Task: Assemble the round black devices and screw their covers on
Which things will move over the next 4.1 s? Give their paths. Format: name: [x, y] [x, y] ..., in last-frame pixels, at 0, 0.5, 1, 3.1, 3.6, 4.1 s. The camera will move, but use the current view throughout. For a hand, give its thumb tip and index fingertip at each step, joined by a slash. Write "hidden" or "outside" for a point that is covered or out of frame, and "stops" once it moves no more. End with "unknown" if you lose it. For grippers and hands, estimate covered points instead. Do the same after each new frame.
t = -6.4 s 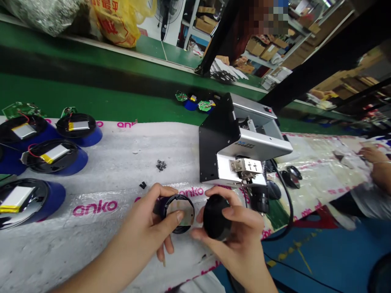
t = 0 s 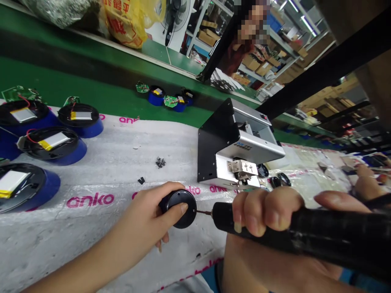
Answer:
round blue-black device housing: [168, 207] [169, 210] [171, 202] [176, 207] [177, 210] [178, 210]
round black cover: [181, 208] [179, 209] [185, 205] [191, 210] [195, 213] [194, 214]
black electric screwdriver: [299, 230] hidden hidden outside [340, 175] hidden
left hand: [187, 204]/[189, 195] [186, 205]/[192, 199] [185, 214]/[189, 191] [190, 232]/[195, 190] [195, 236]/[201, 193] [197, 242]/[199, 194]

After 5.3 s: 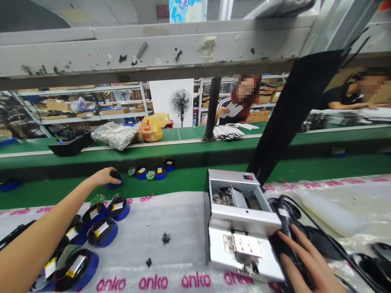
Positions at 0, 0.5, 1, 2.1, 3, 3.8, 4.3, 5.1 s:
black electric screwdriver: [290, 248] [297, 282] stops
round blue-black device housing: [142, 173] [139, 180] outside outside [171, 279] [166, 278] [172, 291] [176, 292]
small black plastic piece: hidden hidden hidden hidden [158, 238] [161, 248] hidden hidden

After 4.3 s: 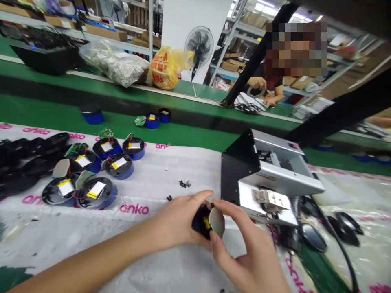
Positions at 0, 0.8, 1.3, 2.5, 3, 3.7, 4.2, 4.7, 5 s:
round blue-black device housing: [205, 221] [205, 223] [200, 222] hidden [203, 222] [205, 224] [198, 219] stops
round black cover: hidden hidden hidden [328, 235] [357, 262] [233, 237] [211, 225] [206, 225] [207, 225]
left hand: [210, 245]/[216, 195] [212, 219]/[214, 217] [204, 245]/[216, 213] unknown
right hand: [216, 229]/[213, 206] [224, 242]/[214, 216] [219, 236]/[202, 225] [334, 237]/[338, 230] [342, 264]/[370, 236] [226, 252]/[239, 225] [209, 245]/[211, 210] [204, 239]/[201, 207] [207, 240]/[205, 209]

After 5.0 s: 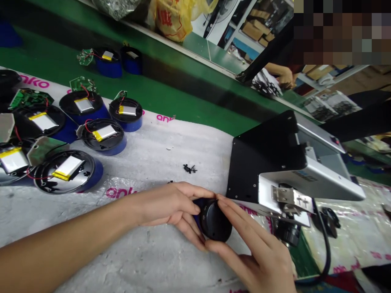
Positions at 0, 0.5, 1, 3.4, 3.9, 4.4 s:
black electric screwdriver: [288, 230] [288, 230] [288, 230] hidden outside outside
left hand: [201, 214]/[225, 201] [204, 236]/[231, 210] [229, 242]/[235, 219] [233, 222]/[231, 212] [228, 246]/[238, 208] [233, 250]/[240, 211]

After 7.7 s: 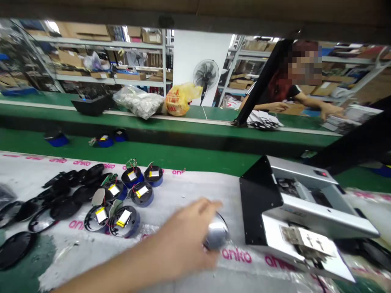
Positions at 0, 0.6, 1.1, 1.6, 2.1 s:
round blue-black device housing: [213, 234] [149, 148] stops
round black cover: [216, 228] [148, 143] stops
round blue-black device housing: [104, 141] [104, 141] [172, 152] [239, 273] [229, 271]
left hand: [217, 246]/[224, 203] [142, 131]/[137, 127] [176, 162]/[173, 146] [218, 230]/[214, 222] [206, 213]/[209, 218]

